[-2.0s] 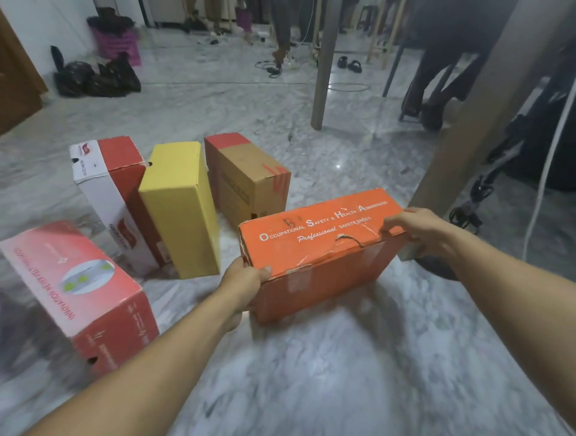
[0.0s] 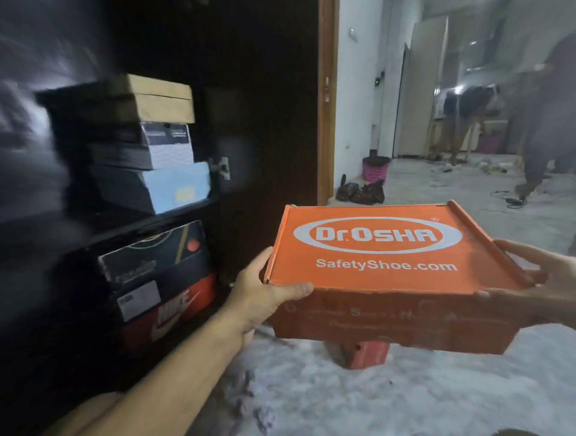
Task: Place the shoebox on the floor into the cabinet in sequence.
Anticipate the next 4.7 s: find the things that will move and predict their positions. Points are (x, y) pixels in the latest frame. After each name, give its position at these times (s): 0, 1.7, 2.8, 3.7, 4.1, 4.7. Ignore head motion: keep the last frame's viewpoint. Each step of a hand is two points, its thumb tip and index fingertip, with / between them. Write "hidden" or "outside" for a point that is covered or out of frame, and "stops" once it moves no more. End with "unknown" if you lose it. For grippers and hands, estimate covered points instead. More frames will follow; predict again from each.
orange Dr. Osha shoebox: (392, 277) (11, 213) outside stops
red Skechers GoWalk shoebox: (364, 354) (364, 354) (364, 354) (364, 354) (372, 279) (388, 302)
left hand: (314, 292)/(302, 262) (6, 261)/outside (200, 257)/(184, 250) (361, 325)/(361, 320) (342, 309)/(342, 301) (349, 328)/(332, 312)

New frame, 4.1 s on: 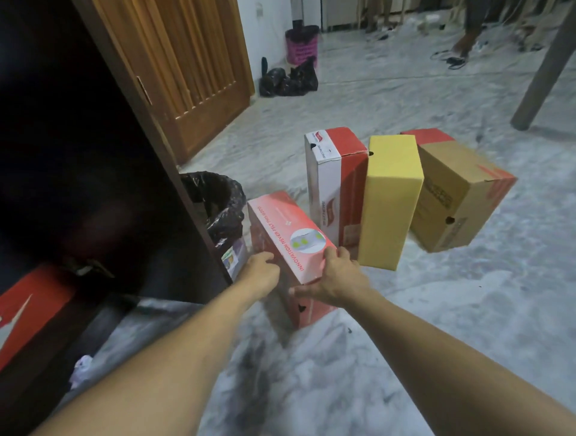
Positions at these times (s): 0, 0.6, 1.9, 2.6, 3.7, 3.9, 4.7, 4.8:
red Skechers GoWalk shoebox: (292, 253) (345, 301) (382, 254) hidden hidden hidden hidden hidden
left hand: (271, 269)/(272, 251) (288, 292)/(261, 271) (257, 295)/(203, 254) unknown
right hand: (288, 293)/(326, 255) (418, 319)/(402, 280) (564, 314)/(545, 188) unknown

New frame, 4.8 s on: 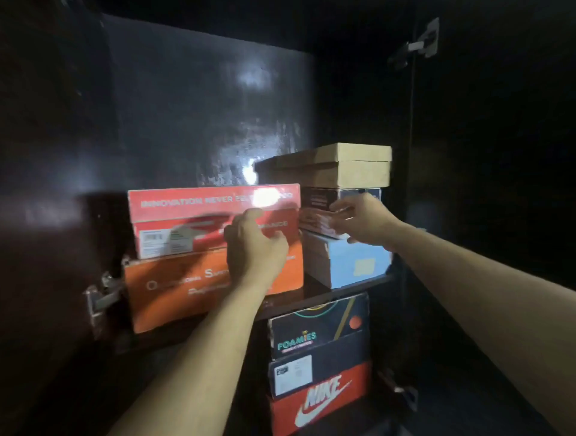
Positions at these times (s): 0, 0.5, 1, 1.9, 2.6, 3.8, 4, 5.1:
yellow Lace Lynelle shoebox: outside outside outside outside outside outside (418, 324) (218, 155)
left hand: (276, 231)/(263, 212) outside/(548, 364) outside outside outside (408, 381)/(375, 360) (321, 295)/(291, 271) (171, 158)/(144, 131)
right hand: (328, 222)/(332, 215) outside unknown

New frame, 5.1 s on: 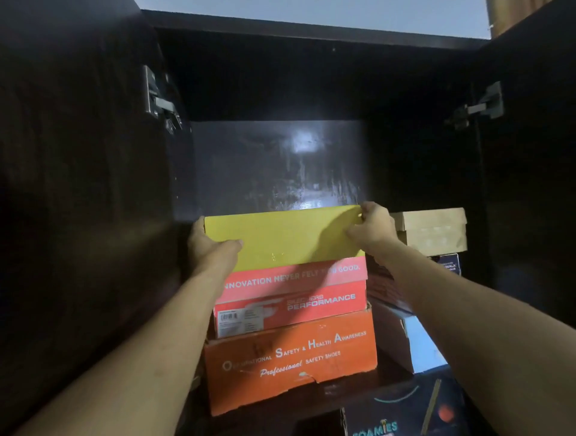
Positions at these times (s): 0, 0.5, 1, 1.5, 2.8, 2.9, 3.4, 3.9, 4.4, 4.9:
left hand: (242, 243)/(221, 220) (222, 269)/(226, 259) (342, 302)/(325, 268) outside outside outside unknown
right hand: (352, 226)/(358, 211) (341, 244)/(353, 223) (415, 274)/(427, 243) outside outside unknown

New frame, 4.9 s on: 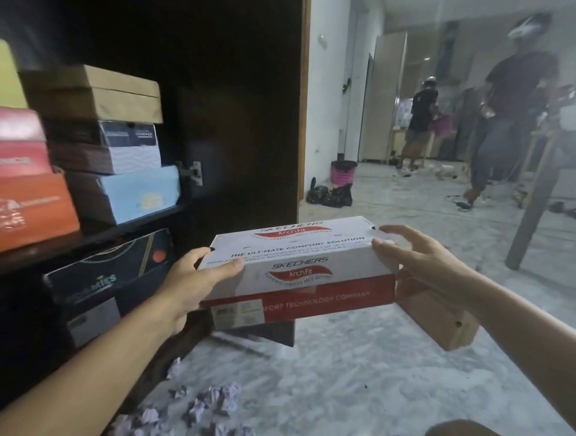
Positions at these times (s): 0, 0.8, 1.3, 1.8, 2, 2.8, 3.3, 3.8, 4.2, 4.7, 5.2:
white and red Skechers Arch Fit shoebox: (299, 272) (109, 113) outside outside outside outside stops
brown and red Skechers Performance shoebox: (436, 310) (436, 310) (436, 310) (436, 310) (436, 310) (436, 310) (436, 310) (436, 310) (436, 310) (440, 262) (431, 294)
left hand: (245, 257)/(221, 245) outside outside outside outside outside (206, 151)/(196, 146) (377, 247)/(365, 239) (406, 304)/(397, 293) (418, 318)/(409, 306) (399, 309)/(384, 297)
right hand: (376, 243)/(375, 228) (193, 94)/(211, 85) outside outside outside outside (230, 123)/(234, 122) (407, 231)/(413, 233) (460, 293)/(469, 293) (449, 302)/(456, 287) (476, 330)/(476, 318)

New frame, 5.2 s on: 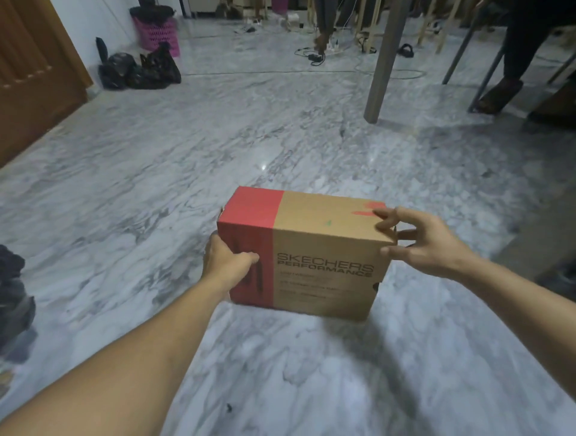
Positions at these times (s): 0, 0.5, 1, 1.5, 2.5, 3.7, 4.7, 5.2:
brown and red Skechers Performance shoebox: (304, 253) (302, 275) (291, 287) (288, 316) hidden hidden hidden hidden
left hand: (258, 255)/(232, 238) (243, 316)/(238, 287) (242, 329)/(234, 303) (205, 303)/(182, 279) unknown
right hand: (379, 252)/(378, 234) (359, 270)/(365, 252) (333, 307)/(357, 265) (343, 293)/(352, 255) unknown

